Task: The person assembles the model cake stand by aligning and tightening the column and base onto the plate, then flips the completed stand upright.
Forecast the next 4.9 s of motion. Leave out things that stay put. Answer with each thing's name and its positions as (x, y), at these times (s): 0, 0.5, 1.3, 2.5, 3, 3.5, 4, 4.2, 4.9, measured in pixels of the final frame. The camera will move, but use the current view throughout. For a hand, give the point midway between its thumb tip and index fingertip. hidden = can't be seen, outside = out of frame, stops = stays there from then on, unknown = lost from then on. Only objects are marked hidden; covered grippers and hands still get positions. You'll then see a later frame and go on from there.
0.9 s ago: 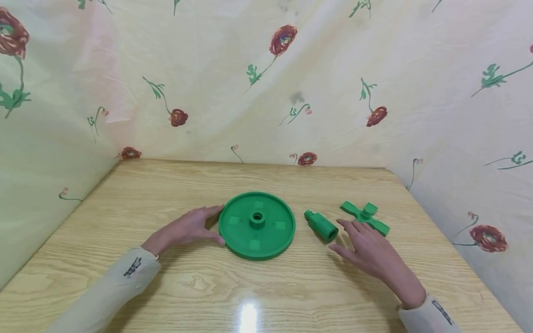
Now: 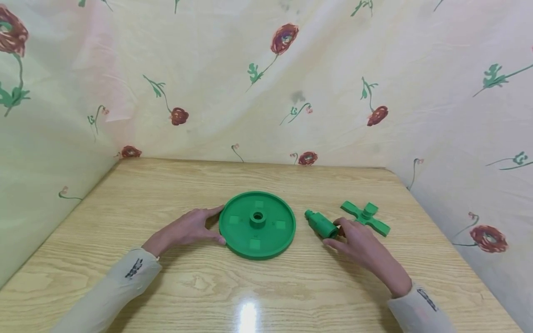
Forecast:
green cylindrical column: (321, 225) (321, 219) (309, 213) (274, 203) (264, 205) (260, 206) stops
right hand: (338, 234) (338, 222) (326, 214) (288, 200) (279, 200) (272, 199) (268, 199) stops

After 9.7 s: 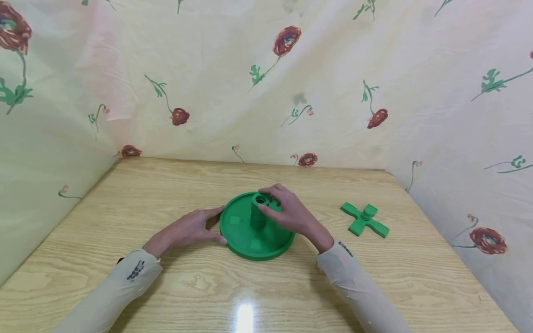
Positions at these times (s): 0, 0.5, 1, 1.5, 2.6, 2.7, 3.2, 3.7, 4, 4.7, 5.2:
right hand: (268, 200) (267, 201) (267, 201) (267, 199) (268, 199) (268, 200) (267, 199) (266, 199) (266, 199) (266, 200) (289, 200)

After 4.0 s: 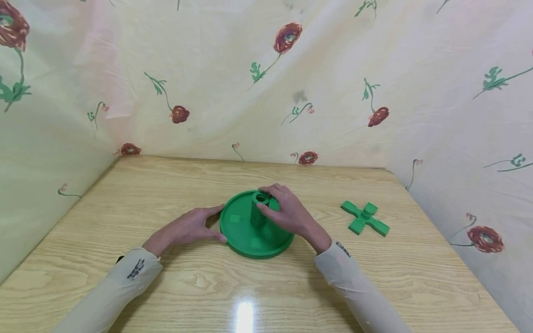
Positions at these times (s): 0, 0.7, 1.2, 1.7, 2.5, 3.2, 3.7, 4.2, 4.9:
green cross-shaped base: (365, 216) (365, 216) (365, 216) (365, 216) (365, 216) (363, 217) (350, 212) (330, 201) (293, 192)
right hand: (267, 198) (267, 199) (289, 199) (352, 198) (387, 225) (388, 227) (378, 219) (362, 207) (326, 199)

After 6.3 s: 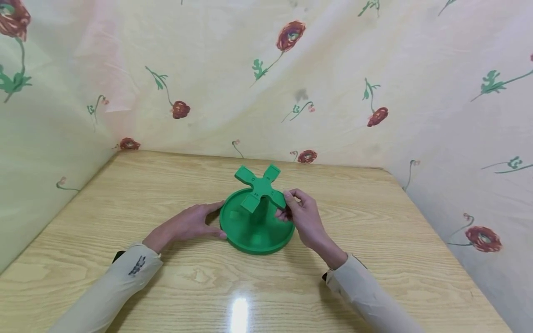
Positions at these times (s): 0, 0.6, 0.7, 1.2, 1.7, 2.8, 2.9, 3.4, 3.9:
right hand: (291, 197) (292, 191) (291, 192) (287, 200) (287, 202) (284, 209) (284, 210) (292, 199) (291, 190)

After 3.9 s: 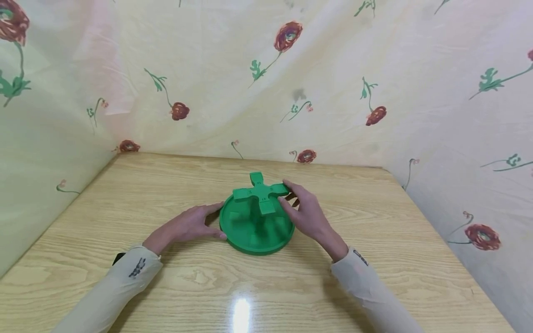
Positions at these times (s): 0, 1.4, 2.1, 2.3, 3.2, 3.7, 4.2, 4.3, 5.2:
right hand: (290, 191) (289, 198) (288, 198) (289, 196) (285, 206) (286, 207) (284, 207) (284, 207) (299, 212)

